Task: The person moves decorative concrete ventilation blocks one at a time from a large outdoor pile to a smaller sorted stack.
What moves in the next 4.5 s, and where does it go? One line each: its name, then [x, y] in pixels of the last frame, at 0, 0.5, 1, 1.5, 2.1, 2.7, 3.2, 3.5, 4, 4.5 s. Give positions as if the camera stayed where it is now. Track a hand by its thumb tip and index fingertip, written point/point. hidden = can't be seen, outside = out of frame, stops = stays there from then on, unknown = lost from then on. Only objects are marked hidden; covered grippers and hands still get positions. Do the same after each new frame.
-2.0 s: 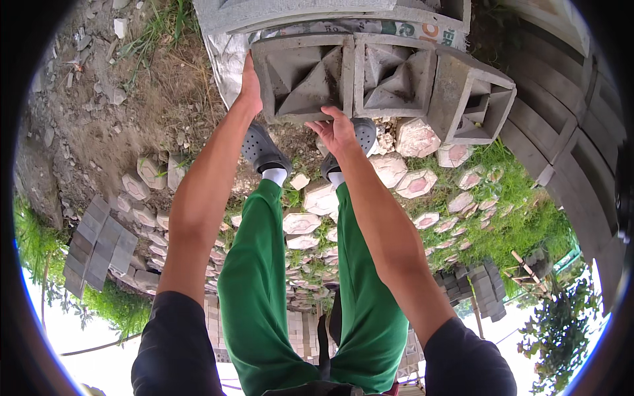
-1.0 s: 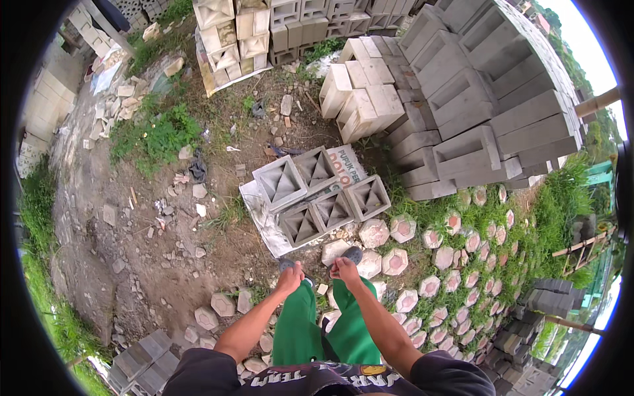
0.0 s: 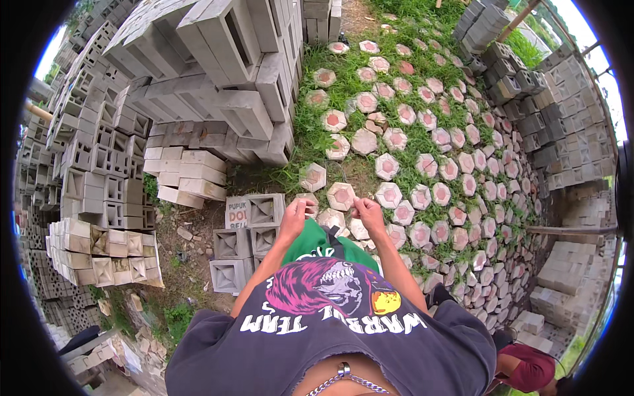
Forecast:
left hand: [305, 201]/[313, 206] [361, 157]/[349, 158] [412, 102]/[403, 112] [457, 81]/[455, 84] [484, 62]/[483, 65] [495, 64]/[492, 68] [509, 62]/[506, 61] [515, 60]/[511, 60] [527, 70]/[524, 71] [529, 80]/[527, 81]
right hand: [356, 198]/[353, 207] [385, 166]/[387, 173] [430, 128]/[423, 136] [476, 106]/[470, 110] [498, 86]/[491, 85] [504, 84]/[502, 85] [525, 86]/[523, 87] [527, 89]/[525, 90] [534, 95]/[532, 95] [537, 100]/[535, 100]

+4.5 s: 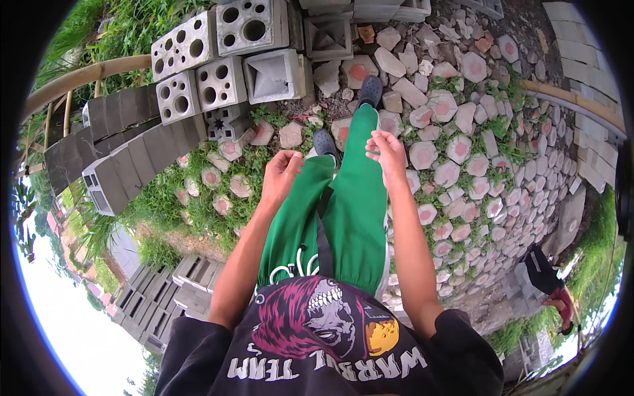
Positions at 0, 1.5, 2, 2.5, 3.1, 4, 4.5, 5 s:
square concrete ventilation block with reddish stain: hidden [323, 7] [325, 6] [323, 12] [353, 65] [246, 160] [234, 222] [228, 300]
left hand: [299, 155]/[301, 159] [298, 1]/[287, 5] [306, 20]/[297, 28] [307, 21]/[301, 28] [330, 81]/[325, 85] [217, 218]/[243, 180] [240, 256]/[247, 230] [256, 314]/[245, 297]
right hand: [377, 133]/[373, 135] outside [343, 11]/[356, 11] [340, 15]/[346, 17] [376, 79]/[378, 79] [303, 146]/[297, 124] [221, 203]/[240, 192] [179, 281]/[207, 269]

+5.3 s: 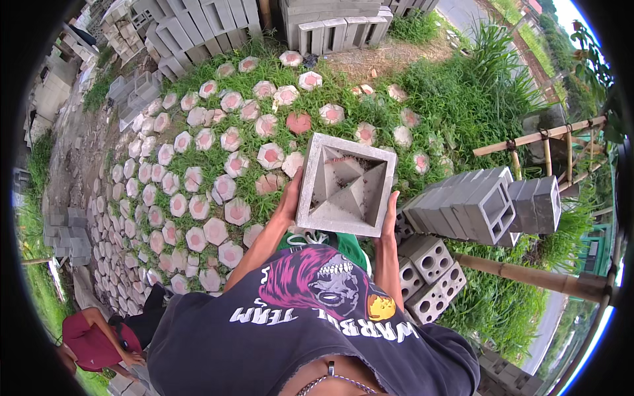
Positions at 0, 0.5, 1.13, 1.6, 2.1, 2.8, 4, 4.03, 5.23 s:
square concrete ventilation block with reddish stain: [347, 185] [340, 123] [298, 60] [281, 39] [262, 9] [226, 7] [172, 26] [170, 28] [119, 66]
left hand: [301, 170]/[318, 174] [296, 117]/[315, 117] [259, 63]/[278, 65] [246, 41]/[260, 43] [235, 14]/[247, 13] [205, 18]/[216, 16] unknown
right hand: [399, 193]/[375, 182] [383, 111]/[365, 118] [334, 42]/[320, 55] [310, 24]/[300, 37] outside/[280, 8] outside/[239, 3] [175, 11]/[179, 22] [173, 12]/[178, 23] [121, 53]/[127, 60]

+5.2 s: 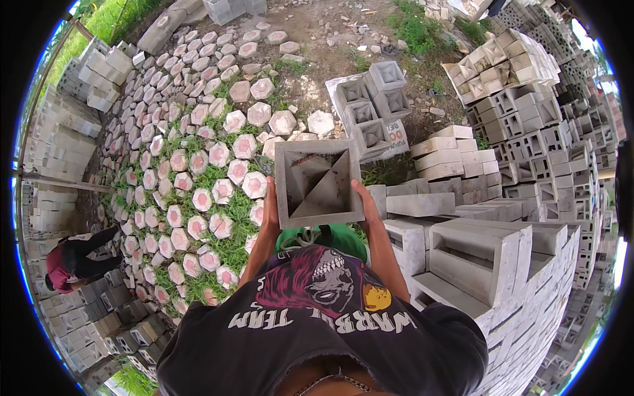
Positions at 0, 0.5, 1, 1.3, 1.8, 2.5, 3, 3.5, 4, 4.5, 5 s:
square concrete ventilation block with reddish stain: [319, 183] [314, 97] [324, 46] [338, 28] [358, 10] [356, 39] [350, 76] [355, 82] stops
left hand: [265, 182]/[291, 179] [268, 100]/[290, 107] [288, 46]/[305, 58] [306, 23]/[322, 37] [332, 5]/[341, 20] [342, 45]/[339, 52] [335, 77]/[333, 80] [342, 82]/[340, 84] [345, 84]/[348, 85] stops
right hand: [355, 184]/[345, 187] [346, 109]/[338, 119] [348, 66]/[345, 80] [358, 53]/[352, 66] [370, 36]/[363, 49] [355, 58]/[356, 72] [345, 91]/[345, 104] [350, 99]/[349, 107] [348, 103]/[348, 110] stops

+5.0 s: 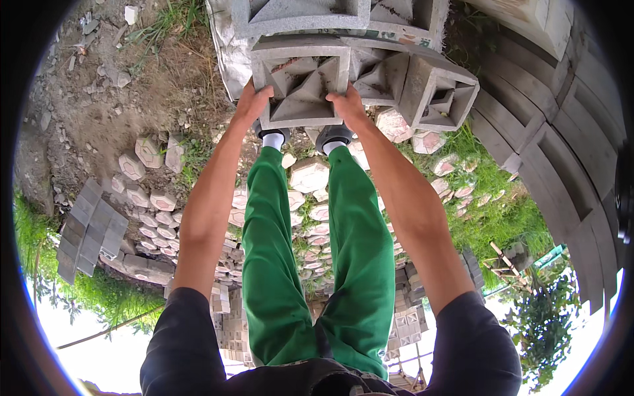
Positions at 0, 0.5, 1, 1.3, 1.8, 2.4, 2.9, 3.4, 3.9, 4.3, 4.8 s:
left hand: [269, 89]/[267, 78] [273, 88]/[270, 78] [276, 104]/[259, 95] [272, 166]/[281, 177] [278, 315]/[262, 288] [458, 310]/[441, 301] [452, 319]/[454, 317] [448, 318]/[454, 316] [459, 321]/[466, 317] [451, 319]/[457, 315] [452, 320]/[449, 318]
right hand: [328, 97]/[333, 82] [331, 93]/[343, 81] [327, 119]/[342, 107] [332, 164]/[325, 158] [401, 330]/[373, 327] [447, 316]/[436, 313] [430, 327]/[428, 323] [427, 320]/[421, 319] [438, 324]/[435, 323] [439, 323]/[437, 321] [432, 326]/[432, 323]

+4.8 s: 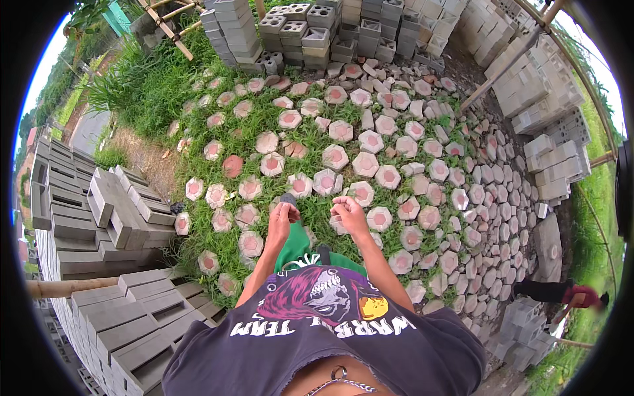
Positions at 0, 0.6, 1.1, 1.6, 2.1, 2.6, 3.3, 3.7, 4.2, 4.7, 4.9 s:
square concrete ventilation block with star pattern: [344, 48] [344, 48] [344, 48] [344, 48] [344, 48] [344, 48] [344, 48] [342, 51] [344, 51] [345, 37] [341, 25]
left hand: [285, 202]/[294, 211] [290, 116]/[283, 120] [298, 83]/[285, 89] [306, 41]/[309, 52] [324, 30]/[324, 33] [324, 34]/[322, 37] [334, 51]/[329, 56] [334, 53]/[325, 57] [334, 55]/[329, 58] [334, 41]/[328, 44] [332, 29]/[322, 34]
right hand: [336, 205]/[334, 202] [309, 112]/[308, 113] [313, 84]/[312, 88] [337, 42]/[335, 45] [345, 36]/[344, 40] [350, 31]/[349, 35] [350, 49]/[356, 55] [348, 54]/[353, 56] [351, 57]/[353, 58] [354, 45]/[358, 47] [354, 33]/[356, 35]

